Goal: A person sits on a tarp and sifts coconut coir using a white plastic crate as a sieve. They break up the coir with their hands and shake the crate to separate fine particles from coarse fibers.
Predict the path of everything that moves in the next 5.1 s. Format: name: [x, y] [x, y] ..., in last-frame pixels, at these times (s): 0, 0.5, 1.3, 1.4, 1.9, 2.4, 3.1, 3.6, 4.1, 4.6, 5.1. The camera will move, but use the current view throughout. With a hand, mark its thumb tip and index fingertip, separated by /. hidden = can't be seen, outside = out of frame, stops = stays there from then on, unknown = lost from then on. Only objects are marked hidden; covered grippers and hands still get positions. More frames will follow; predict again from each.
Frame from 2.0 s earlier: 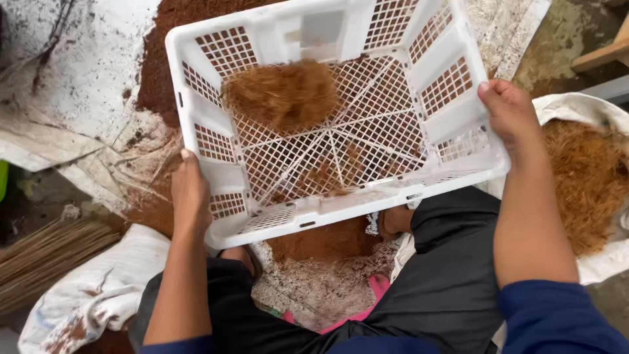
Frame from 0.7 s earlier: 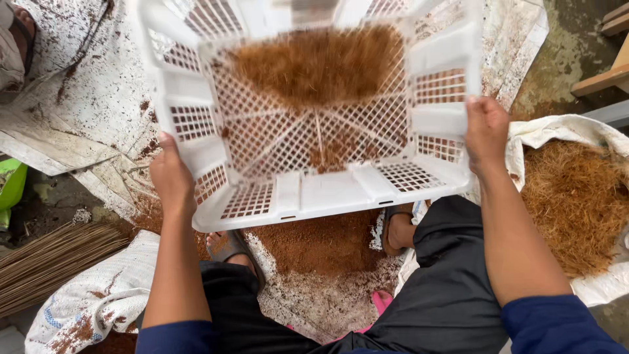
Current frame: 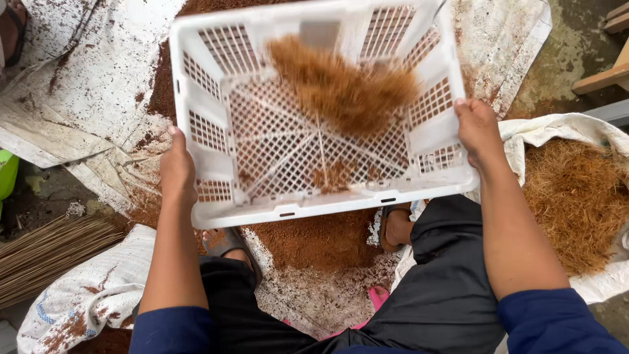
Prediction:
white plastic crate: [319, 116] [330, 121] [320, 106] [313, 99] [310, 99] [312, 61] [311, 49] [334, 104] [286, 132] [319, 99] [313, 114]
clump of coarse coir fibers: [341, 88] [304, 110] [349, 91] [342, 79] [336, 73] [345, 22] [338, 20] [338, 65] [333, 87] [342, 56] [335, 61]
left hand: [179, 134]/[203, 153] [170, 145]/[196, 173] [152, 139]/[180, 163] [156, 140]/[183, 158] [149, 139]/[178, 152] [135, 137]/[168, 158] [133, 137]/[169, 157] [185, 142]/[212, 171] [129, 157]/[141, 166] [151, 143]/[184, 163] [149, 136]/[172, 163]
right hand: [465, 103]/[459, 114] [469, 103]/[468, 109] [490, 101]/[479, 112] [477, 102]/[469, 112] [480, 98]/[472, 115] [495, 94]/[482, 106] [506, 91]/[489, 109] [494, 91]/[482, 114] [435, 142]/[430, 145] [506, 102]/[496, 114] [478, 102]/[466, 116]

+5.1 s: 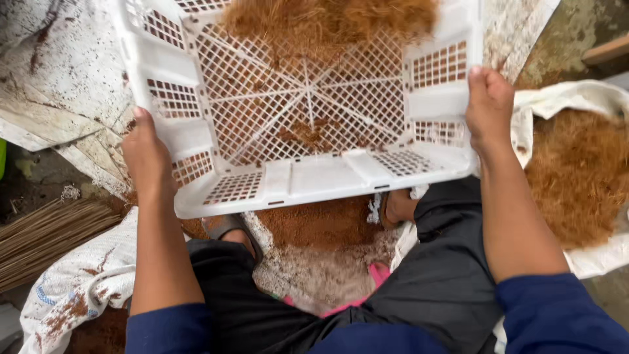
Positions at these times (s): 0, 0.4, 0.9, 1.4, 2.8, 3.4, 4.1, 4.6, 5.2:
white plastic crate: [308, 84] [303, 81] [303, 96] [310, 62] [300, 76] [304, 86] [299, 109] [294, 110] [292, 107]
clump of coarse coir fibers: [329, 22] [319, 57] [328, 78] [317, 122] [295, 119] [297, 94] [299, 99] [291, 97] [278, 86]
left hand: [131, 111]/[159, 140] [129, 113]/[159, 132] [112, 103]/[129, 143] [123, 115]/[150, 159] [119, 116]/[149, 156] [137, 130]/[174, 155] [181, 137]/[195, 160] [191, 128]/[194, 153] [197, 120]/[205, 147]
right hand: [484, 67]/[471, 82] [479, 61]/[473, 84] [503, 49]/[511, 33] [502, 51]/[494, 75] [472, 81]/[463, 91] [459, 83]/[457, 98] [413, 95]/[423, 96] [338, 170]/[334, 164] [322, 164]/[324, 165]

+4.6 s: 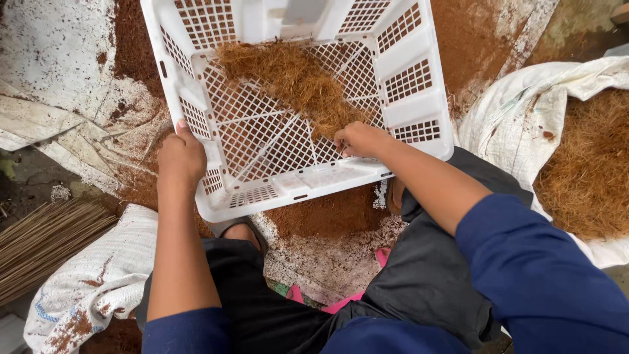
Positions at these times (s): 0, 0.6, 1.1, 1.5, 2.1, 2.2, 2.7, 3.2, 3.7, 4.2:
white plastic crate: [297, 98] [295, 98] [297, 96] [297, 98] [298, 99] [298, 98] [299, 98] [301, 89] [308, 87] [312, 75]
clump of coarse coir fibers: [293, 84] [279, 73] [280, 71] [277, 70] [277, 68] [274, 68] [275, 66] [293, 82] [296, 88] [238, 64]
left hand: [183, 126]/[189, 152] [189, 119]/[200, 145] [187, 115]/[198, 142] [189, 116]/[200, 144] [191, 116]/[199, 142] [191, 116]/[199, 142] [190, 115]/[197, 142] [176, 113]/[191, 137] [123, 149]/[150, 168] [160, 152]/[184, 167]
right hand: [344, 159]/[341, 153] [327, 152]/[330, 153] [308, 138]/[300, 130] [311, 130]/[313, 128] [297, 125]/[297, 128] [296, 121]/[297, 125] [290, 127]/[298, 132] [419, 92]/[436, 107] [497, 76]/[495, 82] [515, 57]/[494, 61]

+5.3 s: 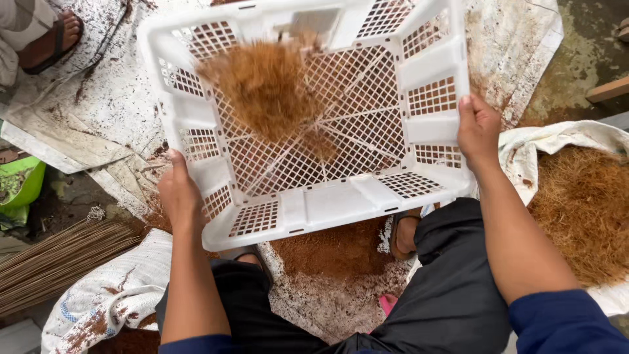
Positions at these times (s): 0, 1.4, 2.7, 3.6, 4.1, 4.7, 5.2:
white plastic crate: [313, 116] [313, 128] [305, 104] [310, 118] [308, 119] [309, 105] [311, 118]
clump of coarse coir fibers: [263, 88] [305, 108] [335, 42] [328, 79] [329, 69] [330, 48] [331, 86]
left hand: [166, 160]/[194, 186] [169, 159]/[197, 186] [153, 160]/[182, 191] [162, 162]/[192, 188] [162, 161]/[195, 187] [157, 162]/[190, 190] [164, 163]/[197, 194]
right hand: [471, 103]/[455, 107] [453, 104]/[443, 122] [469, 99]/[452, 105] [460, 104]/[446, 111] [460, 103]/[448, 114] [471, 99]/[453, 111] [459, 108]/[445, 114]

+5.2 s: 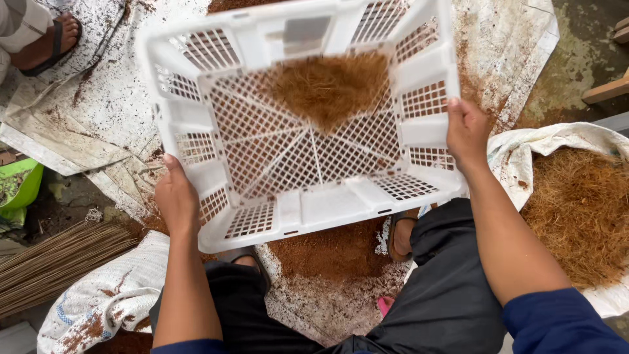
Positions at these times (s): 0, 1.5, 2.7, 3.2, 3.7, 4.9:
white plastic crate: [310, 120] [326, 176] [317, 166] [287, 149] hidden [319, 168]
clump of coarse coir fibers: [329, 88] [317, 127] [435, 94] [599, 186] [564, 218] hidden
left hand: [164, 164]/[196, 195] [254, 211]/[227, 213] [259, 195]/[225, 188] [239, 188]/[208, 182] unknown
right hand: [456, 111]/[443, 117] [297, 149]/[337, 117] [421, 94]/[428, 85] [553, 209]/[627, 197] [529, 198]/[554, 185] [555, 175]/[581, 167]

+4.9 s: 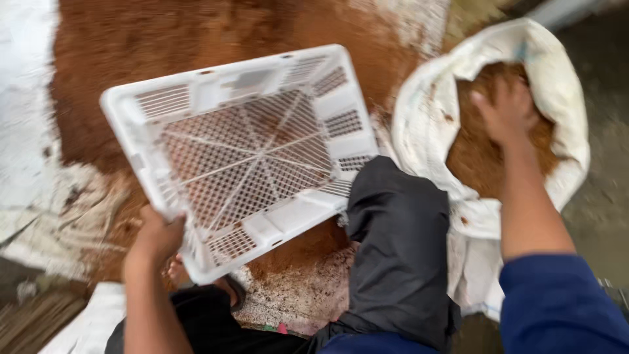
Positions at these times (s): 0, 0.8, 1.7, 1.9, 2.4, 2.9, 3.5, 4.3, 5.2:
white plastic crate: [251, 157] [230, 121] [233, 102] stops
left hand: [180, 221]/[155, 219] [139, 210]/[137, 217] outside/[12, 343] outside outside outside outside outside outside
right hand: [475, 99]/[499, 82] [352, 122]/[365, 93] [197, 224]/[181, 223] outside outside/[151, 339] [106, 353]/[137, 324] [102, 349]/[133, 319] outside/[128, 337] outside

